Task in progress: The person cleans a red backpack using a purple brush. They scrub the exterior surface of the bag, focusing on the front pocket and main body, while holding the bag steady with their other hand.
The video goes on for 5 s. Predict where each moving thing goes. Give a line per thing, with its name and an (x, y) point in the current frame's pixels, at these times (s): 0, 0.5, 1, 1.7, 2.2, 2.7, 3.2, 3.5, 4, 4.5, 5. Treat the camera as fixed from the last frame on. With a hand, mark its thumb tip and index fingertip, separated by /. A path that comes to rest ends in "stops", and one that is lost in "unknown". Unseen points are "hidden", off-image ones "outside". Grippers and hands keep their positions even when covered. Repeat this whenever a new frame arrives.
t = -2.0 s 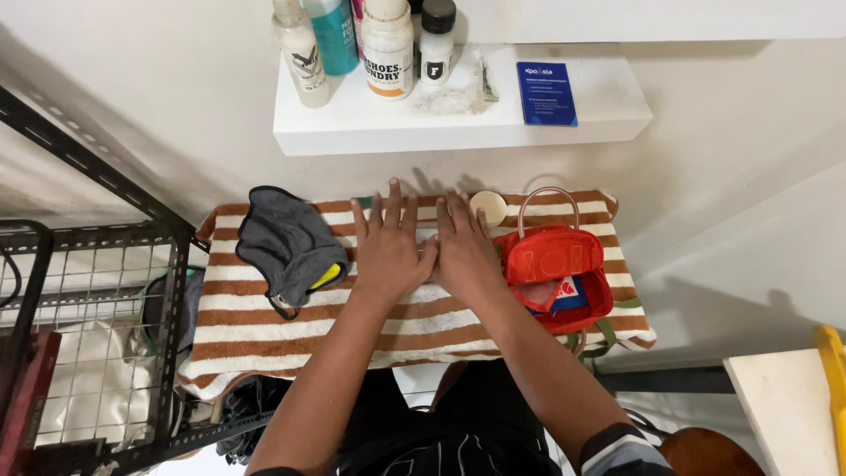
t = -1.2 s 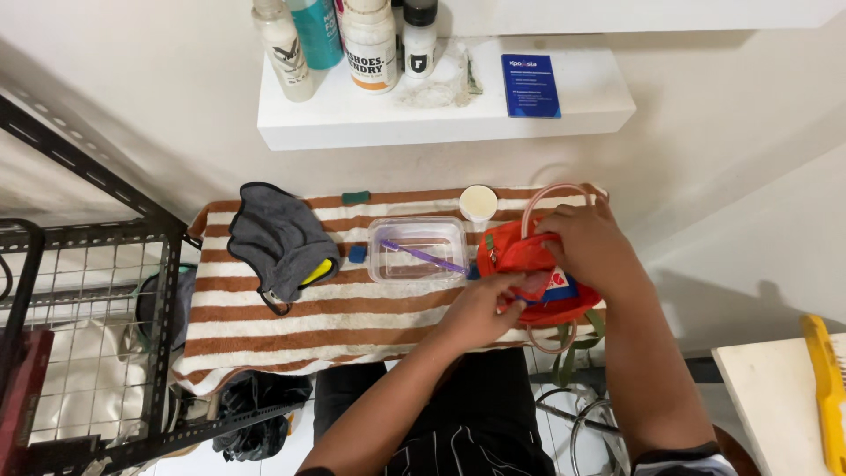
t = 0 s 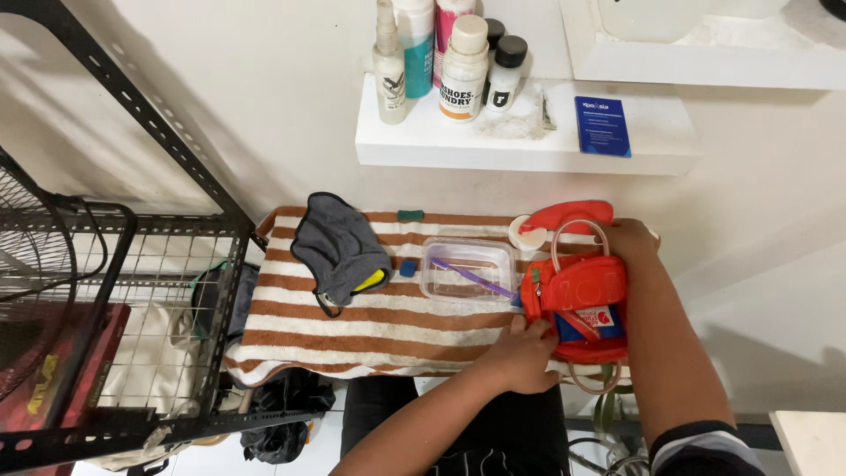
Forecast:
red mini backpack: (576, 304) (577, 304) (579, 306) (609, 311) (561, 311) (493, 344) (465, 347) (465, 345) (378, 325) (375, 311) (388, 299)
red fabric pad: (571, 216) (583, 241) stops
clear plastic container: (467, 270) (467, 270) (467, 270) (467, 270) (467, 270) (467, 270) (467, 270) (467, 270) (467, 270) (498, 279) (496, 275)
left hand: (563, 384)/(556, 348) (579, 381)/(571, 354) (564, 324)/(575, 322) (525, 296)/(592, 286) (499, 280)/(551, 263) (427, 294)/(488, 275) (388, 308)/(454, 287) (390, 312)/(439, 302) (353, 312)/(380, 303) (335, 336)/(366, 327) (321, 353)/(361, 342)
right hand: (589, 238)/(598, 253) (626, 319)/(590, 293) (575, 269)/(588, 263) (667, 269)/(663, 289) (622, 264)/(618, 275) (534, 256)/(538, 262) (605, 389)/(560, 384) (595, 430)/(607, 427) (522, 368)/(488, 402) (510, 263)/(513, 261) (508, 278)/(519, 264)

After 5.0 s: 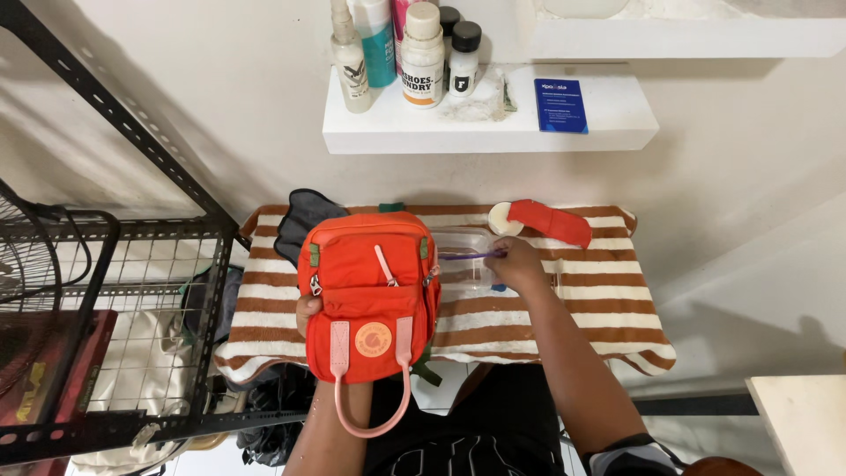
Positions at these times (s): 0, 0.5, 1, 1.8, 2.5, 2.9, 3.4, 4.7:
red mini backpack: (370, 294) (404, 282) (415, 275) (431, 285) (434, 281) stops
purple toothbrush: (471, 255) (471, 255) (459, 255) (469, 254) (460, 229) hidden (419, 235) (408, 261)
clear plastic container: (463, 260) (484, 253) (490, 262) stops
left hand: (307, 350)/(346, 337) (297, 341)/(343, 329) (365, 278)/(417, 267) (399, 263)/(445, 262) (379, 261)/(418, 244) (410, 290)/(427, 250) (408, 304)/(435, 254) (411, 296)/(441, 253)
right hand: (487, 268)/(498, 255) (518, 265)/(521, 252) (500, 271)/(493, 259) (518, 259)/(508, 251) (532, 241)/(522, 237) (528, 242)/(516, 228) (491, 242)/(483, 238) (473, 253)/(474, 253)

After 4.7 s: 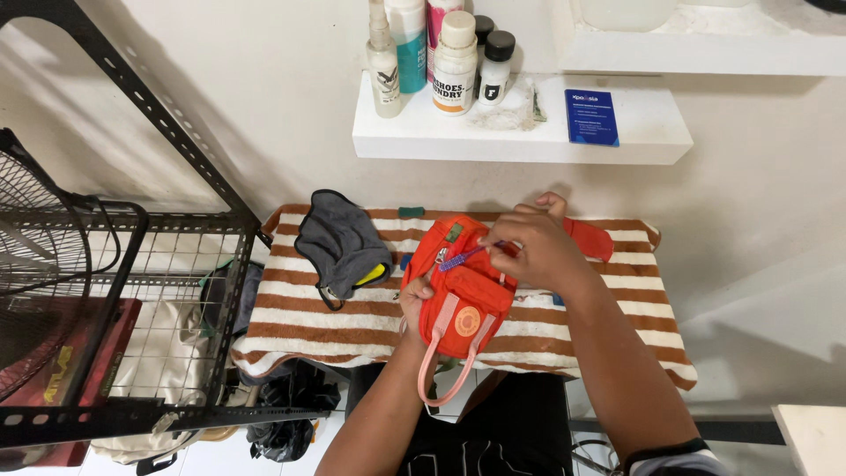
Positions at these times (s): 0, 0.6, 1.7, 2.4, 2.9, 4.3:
purple toothbrush: (469, 254) (474, 239) (465, 256) (481, 240) (480, 256) (498, 232)
left hand: (429, 297)/(460, 256) (396, 270)/(468, 248) (397, 264)/(470, 244) (393, 265)/(472, 247) (396, 268)/(471, 248) (440, 302)/(460, 264)
right hand: (494, 257)/(495, 257) (495, 248)/(496, 245) (486, 261)/(488, 262) (506, 246)/(510, 247) (505, 264)/(504, 262) (518, 247)/(518, 241)

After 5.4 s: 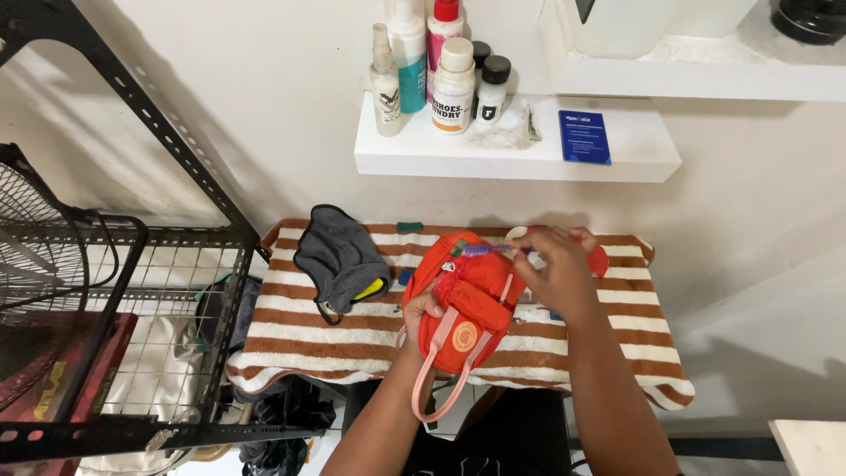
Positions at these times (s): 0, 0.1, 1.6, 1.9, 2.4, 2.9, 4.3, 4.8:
purple toothbrush: (494, 249) (493, 257) (460, 284) (468, 281) (460, 319) (456, 316) (514, 278) (489, 281)
left hand: (440, 322)/(464, 281) (442, 321)/(466, 280) (393, 277)/(468, 255) (392, 274)/(463, 261) (390, 273)/(460, 263) (389, 281)/(456, 265) (431, 313)/(482, 261) (430, 314)/(468, 271)
right hand: (519, 264)/(516, 257) (517, 269)/(514, 265) (483, 294)/(481, 293) (494, 297)/(493, 293) (486, 325)/(485, 325) (482, 324)/(481, 323) (523, 290)/(533, 284) (500, 288)/(507, 290)

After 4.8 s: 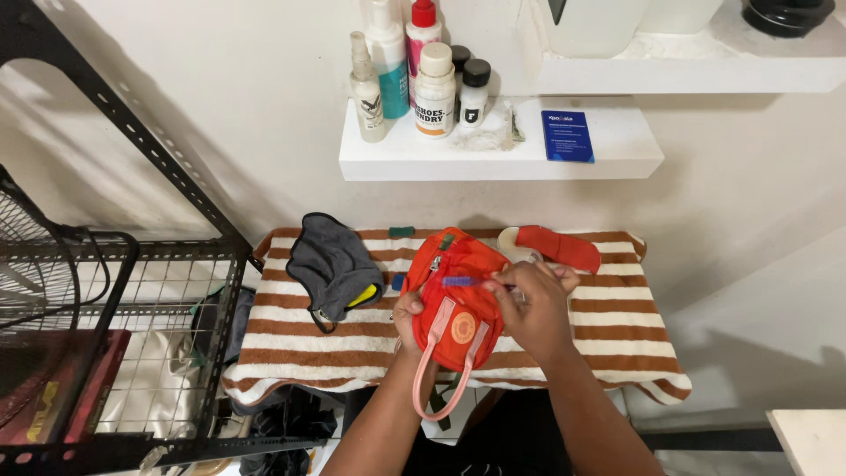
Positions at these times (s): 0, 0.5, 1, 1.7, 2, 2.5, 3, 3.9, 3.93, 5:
purple toothbrush: (477, 282) (481, 276) (484, 272) (460, 291) (455, 291) (444, 321) (443, 321) (449, 327) (449, 323) (459, 301)
left hand: (423, 318)/(459, 273) (418, 316)/(460, 270) (419, 315)/(458, 275) (397, 292)/(446, 264) (378, 286)/(453, 258) (380, 278)/(466, 262) (384, 270)/(470, 264) (388, 272)/(474, 266) (388, 274)/(472, 265) (397, 276)/(473, 265)
right hand: (488, 288)/(496, 290) (492, 281)/(501, 281) (499, 278)/(503, 277) (475, 297)/(479, 291) (472, 301)/(479, 297) (461, 327)/(465, 322) (458, 326)/(465, 324) (461, 332)/(472, 329) (466, 321)/(474, 318) (474, 313)/(481, 312)

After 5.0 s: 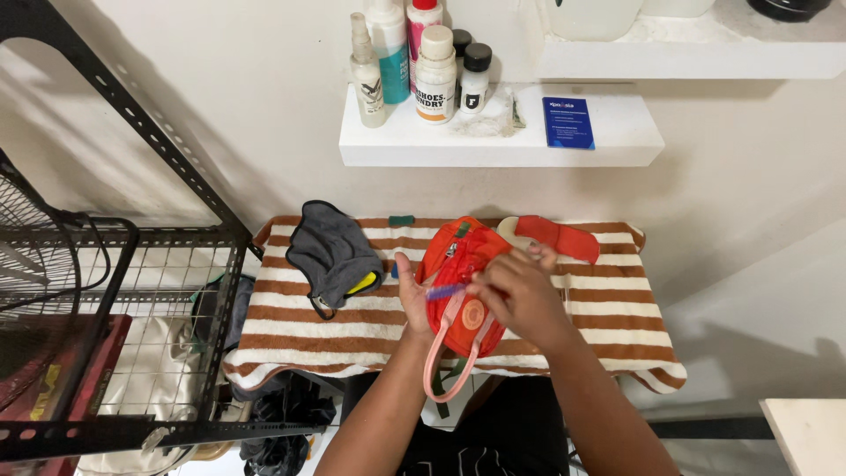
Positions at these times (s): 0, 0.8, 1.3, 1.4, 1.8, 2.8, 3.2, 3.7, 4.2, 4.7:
purple toothbrush: (459, 288) (472, 278) (467, 281) (486, 255) (479, 264) (487, 245) (477, 265) (471, 274) (473, 267) (487, 242)
left hand: (397, 263)/(473, 253) (390, 267)/(471, 253) (394, 272)/(465, 258) (394, 274)/(471, 257) (395, 280)/(468, 261) (467, 278)/(472, 273) (458, 305)/(465, 282) (405, 275)/(466, 266) (400, 273)/(475, 264) (403, 275)/(481, 259)
right hand: (473, 300)/(481, 299) (484, 287)/(491, 282) (481, 290)/(488, 287) (499, 265)/(504, 264) (496, 274)/(499, 269) (502, 258)/(509, 258) (493, 273)/(498, 268) (485, 281)/(489, 275) (483, 270)/(488, 270) (497, 249)/(504, 248)

